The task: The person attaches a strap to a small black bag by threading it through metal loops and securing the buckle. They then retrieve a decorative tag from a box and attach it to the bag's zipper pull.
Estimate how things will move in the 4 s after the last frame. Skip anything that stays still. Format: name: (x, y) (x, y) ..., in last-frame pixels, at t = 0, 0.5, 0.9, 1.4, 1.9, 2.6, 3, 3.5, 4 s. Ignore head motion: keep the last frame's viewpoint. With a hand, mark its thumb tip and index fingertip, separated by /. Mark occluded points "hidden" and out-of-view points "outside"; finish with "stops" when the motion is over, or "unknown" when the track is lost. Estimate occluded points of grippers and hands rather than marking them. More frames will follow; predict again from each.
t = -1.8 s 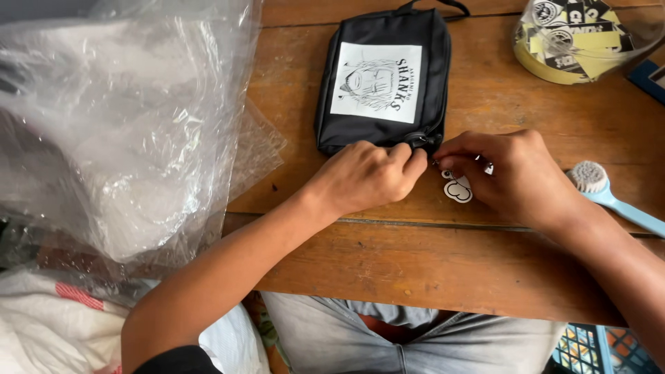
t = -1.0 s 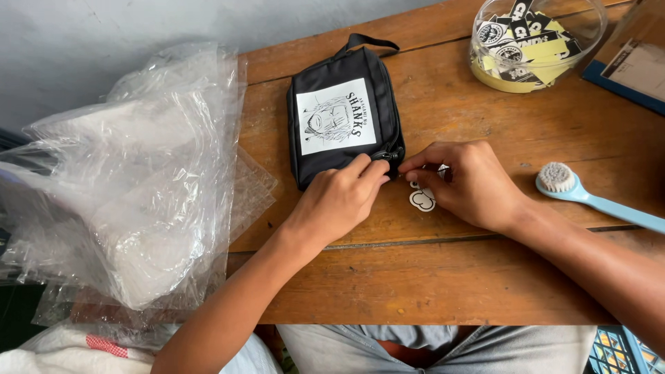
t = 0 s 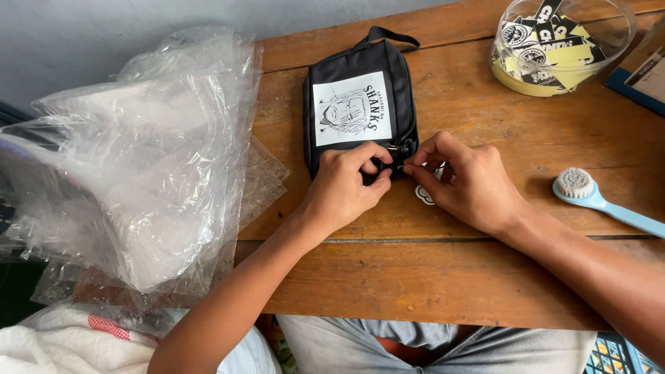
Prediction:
left hand: (388, 172)/(389, 164) (390, 172)/(395, 166) (393, 171)/(395, 165) (394, 170)/(398, 166) (397, 163)/(393, 165) (393, 167)/(388, 169) (400, 165)/(394, 163) (397, 165)/(404, 153) (396, 162)/(395, 163)
right hand: (415, 171)/(419, 162) (417, 173)/(419, 166) (415, 171)/(411, 165) (413, 167)/(420, 156) (426, 184)/(410, 153) (429, 168)/(439, 157) (424, 179)/(407, 167) (422, 178)/(409, 167) (414, 176)/(409, 162)

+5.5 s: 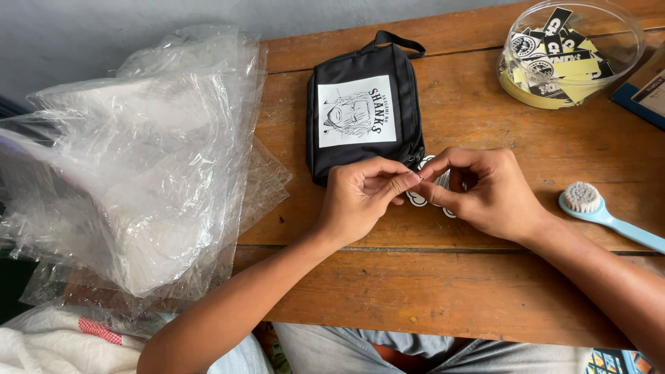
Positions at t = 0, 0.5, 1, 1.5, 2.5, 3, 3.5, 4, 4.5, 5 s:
right hand: (417, 191)/(418, 182) (409, 182)/(406, 179) (420, 184)/(422, 172) (427, 185)/(423, 164) (420, 184)/(416, 178) (424, 178)/(412, 178) (420, 187)/(423, 181) (426, 175)/(421, 172) (425, 176)/(433, 158) (421, 180)/(428, 170)

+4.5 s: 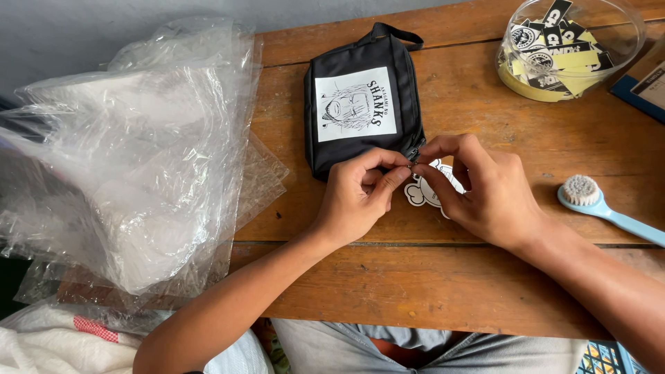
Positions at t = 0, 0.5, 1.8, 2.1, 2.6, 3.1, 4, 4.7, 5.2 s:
left hand: (407, 171)/(407, 170) (405, 172)/(408, 170) (410, 179)/(410, 177) (410, 179)/(410, 178) (415, 178)/(412, 173) (412, 188)/(406, 189) (408, 179)/(408, 184) (409, 177)/(409, 177) (410, 176)/(414, 176)
right hand: (425, 170)/(433, 152) (421, 174)/(428, 164) (422, 179)/(424, 173) (425, 179)/(428, 162) (427, 174)/(430, 155) (425, 181)/(429, 165) (424, 174)/(419, 169) (430, 173)/(429, 166) (433, 181)/(428, 187)

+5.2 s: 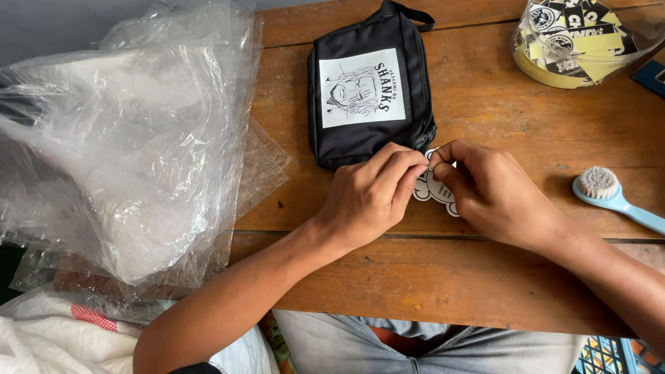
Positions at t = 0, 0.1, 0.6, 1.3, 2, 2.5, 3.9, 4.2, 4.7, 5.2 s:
left hand: (419, 164)/(422, 164) (418, 164)/(421, 166) (419, 166)/(425, 163) (420, 166)/(430, 161) (425, 172)/(421, 159) (424, 167)/(428, 160) (425, 178)/(421, 164) (417, 171)/(418, 162) (411, 171)/(415, 167) (416, 166)/(429, 160)
right hand: (440, 169)/(435, 176) (440, 166)/(436, 173) (439, 169)/(434, 171) (436, 168)/(430, 176) (434, 166)/(432, 176) (437, 160)/(439, 176) (433, 165)/(431, 186) (425, 177)/(425, 184) (424, 182)/(425, 183) (433, 177)/(429, 178)

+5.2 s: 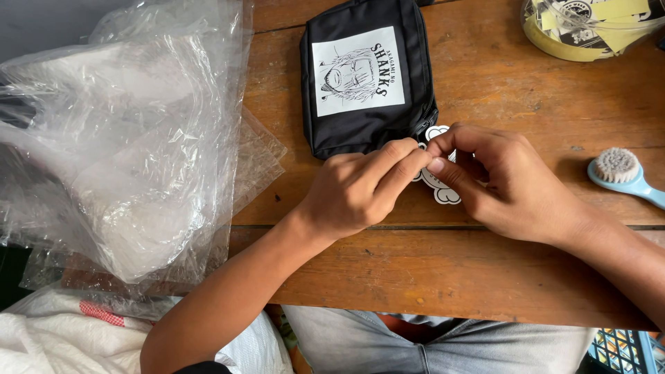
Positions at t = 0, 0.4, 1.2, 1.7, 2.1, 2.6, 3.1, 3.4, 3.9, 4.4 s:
left hand: (411, 156)/(426, 148) (408, 146)/(412, 148) (402, 154)/(407, 151) (396, 154)/(398, 153) (433, 178)/(428, 130) (413, 153)/(418, 145) (411, 155)/(417, 160) (415, 155)/(415, 163) (411, 156)/(414, 162) (419, 160)/(417, 156)
right hand: (432, 166)/(428, 167) (434, 159)/(435, 157) (435, 155)/(437, 153) (436, 156)/(437, 154) (436, 156)/(436, 154) (427, 165)/(433, 156) (424, 171)/(432, 172) (432, 166)/(434, 168) (436, 162)/(440, 168) (436, 161)/(441, 160)

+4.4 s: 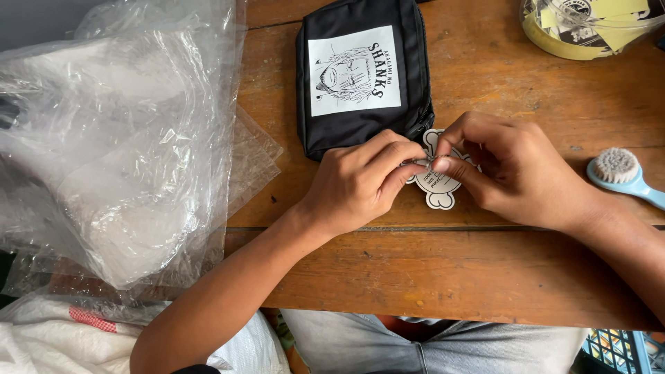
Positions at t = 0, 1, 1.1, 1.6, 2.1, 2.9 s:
black zip pouch with white Shanks label: (364, 75) (364, 75) (364, 75) (364, 75) (345, 81) (363, 109)
white skull-and-crossbones tag: (437, 170) (440, 168) (440, 168) (441, 167) (496, 145) (358, 129)
left hand: (421, 160)/(418, 155) (405, 145)/(414, 151) (405, 145)/(413, 153) (408, 139)/(412, 132) (385, 127)/(372, 108) (327, 96)/(344, 84)
right hand: (437, 161)/(443, 159) (439, 153)/(436, 151) (439, 154)/(437, 153) (421, 195)/(440, 118) (469, 176)/(471, 81) (346, 179)/(359, 124)

